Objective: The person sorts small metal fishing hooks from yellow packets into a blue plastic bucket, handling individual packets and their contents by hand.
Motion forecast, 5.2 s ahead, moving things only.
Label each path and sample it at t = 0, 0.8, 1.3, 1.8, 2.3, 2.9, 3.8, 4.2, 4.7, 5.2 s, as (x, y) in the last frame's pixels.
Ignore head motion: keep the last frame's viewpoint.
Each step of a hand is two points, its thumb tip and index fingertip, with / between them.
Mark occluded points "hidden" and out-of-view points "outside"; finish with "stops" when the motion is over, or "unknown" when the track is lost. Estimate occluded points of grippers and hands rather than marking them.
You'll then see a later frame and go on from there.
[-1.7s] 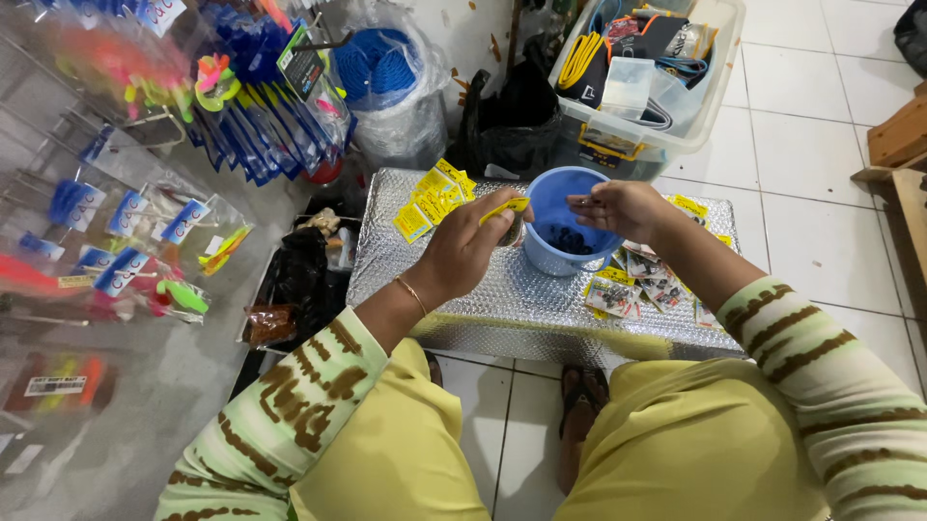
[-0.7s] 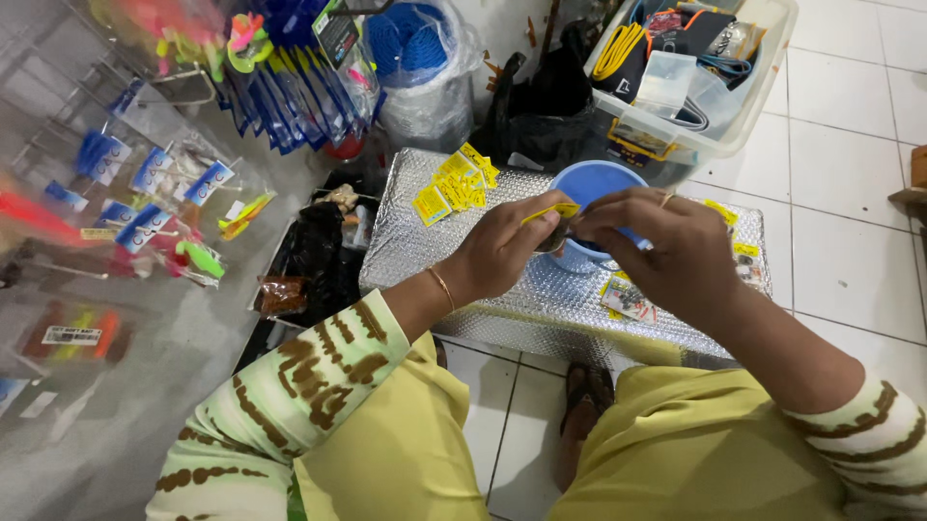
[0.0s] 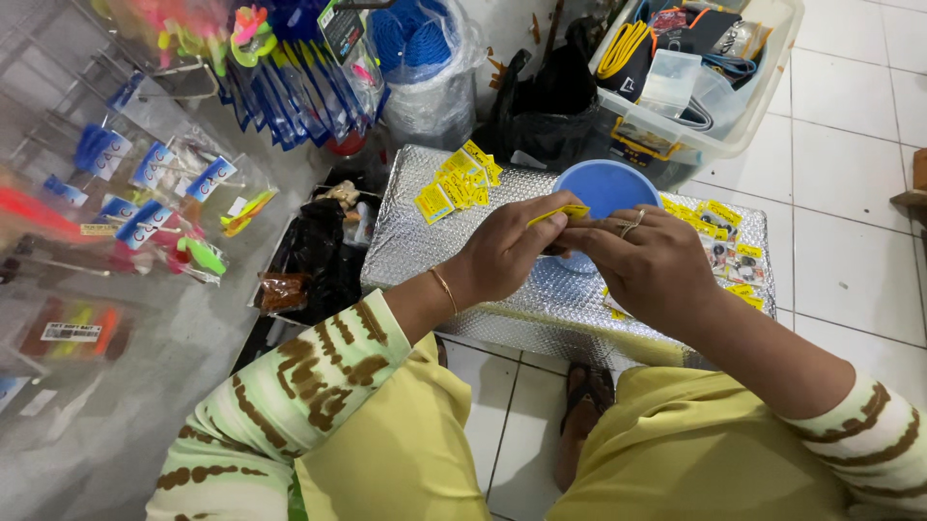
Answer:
pinch of small dark metal tackle pieces: hidden hidden hidden hidden hidden hidden (621, 196) (626, 184) (630, 172) (639, 196)
right hand: (577, 232)/(559, 242) (566, 251)/(558, 249) (574, 256)/(577, 241) (593, 216)/(591, 220) (593, 228)/(595, 230) (585, 237)/(587, 233) (622, 204)/(621, 201) (624, 198)/(619, 195) (625, 180)/(617, 180) (632, 214)/(633, 196)

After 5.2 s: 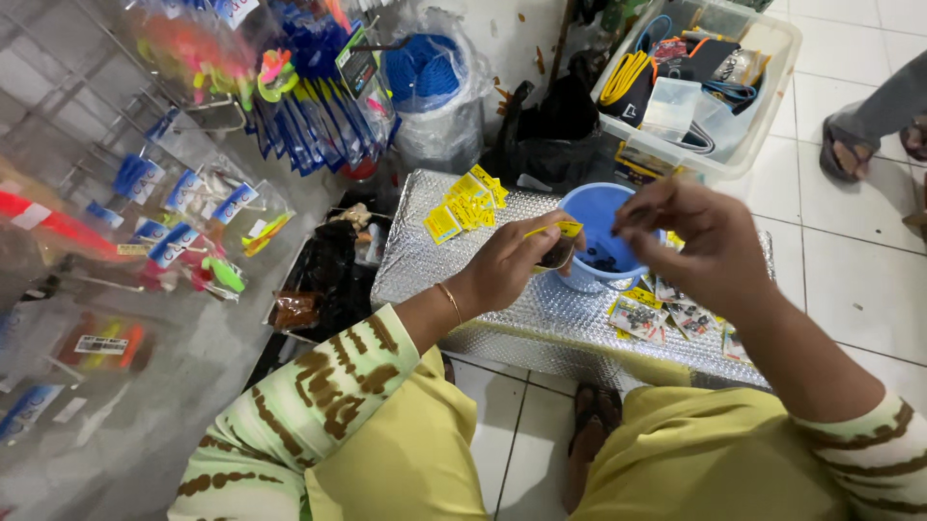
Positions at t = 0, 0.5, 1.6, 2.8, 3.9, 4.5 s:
yellow and clear tackle packet: (556, 239) (561, 245) (566, 253) (586, 252) (575, 255) (580, 237)
left hand: (555, 229)/(580, 253) (559, 234)/(589, 253) (561, 242)/(603, 259) (581, 252)/(586, 261) (573, 240)/(592, 232) (565, 232)/(586, 227)
right hand: (625, 235)/(626, 219) (569, 261)/(560, 267) (568, 283)/(555, 278) (594, 241)/(600, 237) (588, 243)/(587, 237) (583, 244)/(578, 213)

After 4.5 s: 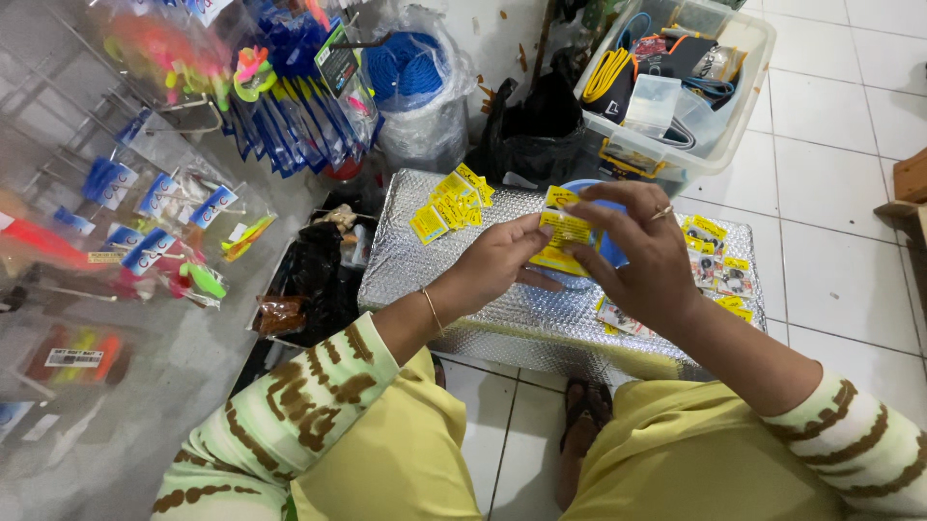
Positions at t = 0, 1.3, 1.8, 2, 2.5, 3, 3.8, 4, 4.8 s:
yellow and clear tackle packet: (566, 233) (537, 214) (569, 251) (596, 234) (735, 278) (722, 295) (731, 308) stops
left hand: (552, 228)/(572, 223) (526, 196)/(538, 203) (550, 222)/(560, 251) (563, 250)/(575, 264) (546, 225)/(554, 236) (551, 237)/(557, 233) (460, 164)/(458, 145) (448, 165)/(445, 142) (473, 190)/(468, 163)
right hand: (570, 240)/(565, 209) (538, 275)/(531, 202) (582, 246)/(591, 189) (600, 240)/(592, 224) (714, 270)/(713, 253) (722, 293)/(721, 277) (532, 220)/(520, 220) (462, 264)/(443, 242) (426, 313)/(435, 300)

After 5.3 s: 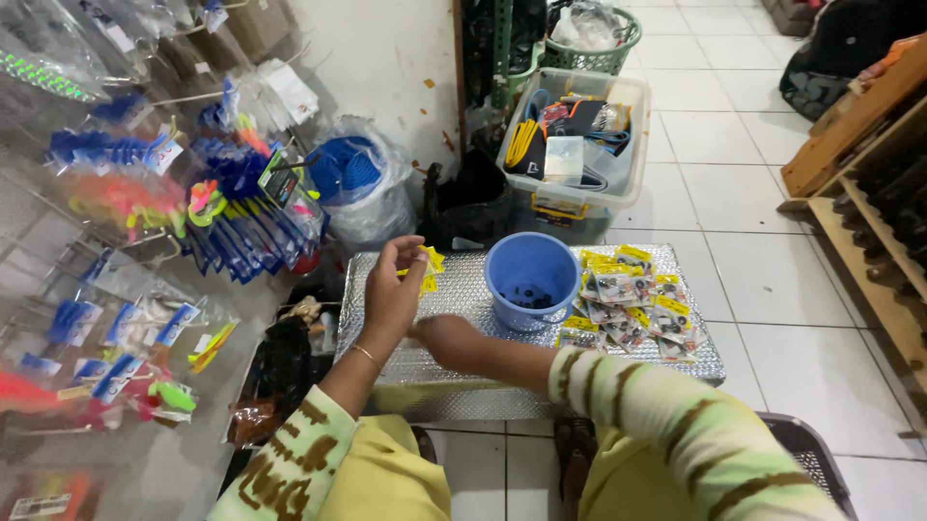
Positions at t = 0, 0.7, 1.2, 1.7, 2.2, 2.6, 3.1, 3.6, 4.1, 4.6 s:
yellow and clear tackle packet: (413, 339) (518, 261) (498, 272) (494, 253) (512, 248) (502, 254) (512, 288) (514, 304) stops
left hand: (422, 260)/(419, 241) (515, 287)/(510, 275) (490, 272)/(489, 272) (492, 277)/(502, 282) (491, 279)/(490, 268) (505, 287)/(508, 262) (517, 310)/(518, 295) (497, 285)/(506, 307) (512, 301)/(515, 296) (512, 302)/(522, 295)
right hand: (429, 343)/(418, 341) (534, 264)/(544, 254) (511, 288)/(494, 262) (518, 294)/(506, 245) (541, 264)/(544, 250) (517, 284)/(505, 265) (515, 288)/(515, 286) (507, 308)/(505, 279) (521, 291)/(517, 282) (525, 300)/(526, 296)

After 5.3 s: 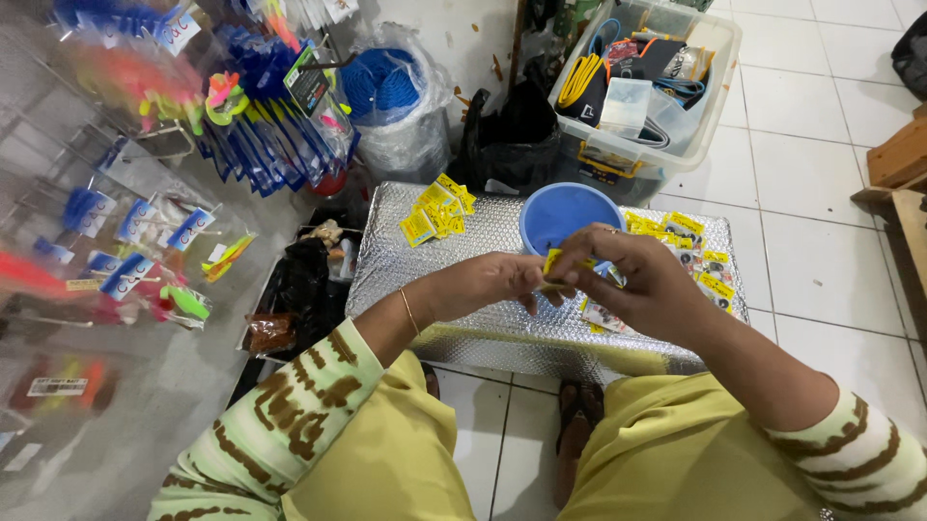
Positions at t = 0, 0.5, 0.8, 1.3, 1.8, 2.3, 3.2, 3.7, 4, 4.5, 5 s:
yellow and clear tackle packet: (556, 271) (557, 282) (555, 283) (563, 292) (554, 273) (544, 298) (546, 297) (555, 260) (557, 265) (567, 261) (569, 247)
left hand: (542, 274)/(572, 273) (549, 287)/(577, 276) (545, 277)/(575, 274) (557, 268)/(595, 292) (556, 298)/(583, 270) (551, 289)/(571, 287) (541, 288)/(572, 288) (536, 264)/(554, 276) (540, 267)/(552, 285) (546, 266)/(565, 277) (545, 255)/(556, 255)
right hand: (566, 278)/(554, 279) (560, 287)/(562, 289) (555, 281)/(564, 281) (570, 278)/(563, 274) (577, 279)/(575, 273) (561, 307)/(580, 318) (559, 304)/(567, 306) (571, 272)/(581, 273) (578, 265)/(587, 277) (597, 250)/(587, 268) (622, 243)/(611, 257)

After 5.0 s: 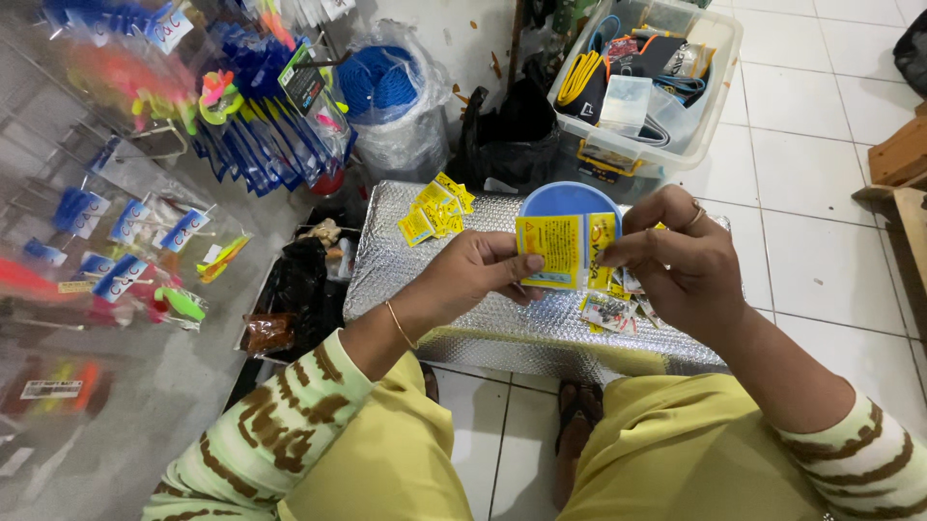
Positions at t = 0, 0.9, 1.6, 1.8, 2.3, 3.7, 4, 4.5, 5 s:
yellow and clear tackle packet: (565, 252) (546, 233) (533, 267) (532, 274) (524, 250) (527, 249) (525, 253) (497, 224) (496, 222)
left hand: (541, 260)/(553, 259) (547, 259)/(547, 244) (563, 282)/(575, 277) (556, 273)/(571, 278) (541, 243)/(563, 260) (530, 248)/(556, 230) (533, 253)/(557, 242) (503, 222)/(525, 205) (505, 218)/(523, 208)
right hand: (619, 248)/(607, 262) (607, 233)/(587, 237) (558, 268)/(549, 261) (556, 267)/(547, 256) (546, 268)/(542, 250) (547, 275)/(537, 257) (542, 272)/(541, 276) (569, 204)/(566, 198) (541, 254)/(539, 245)

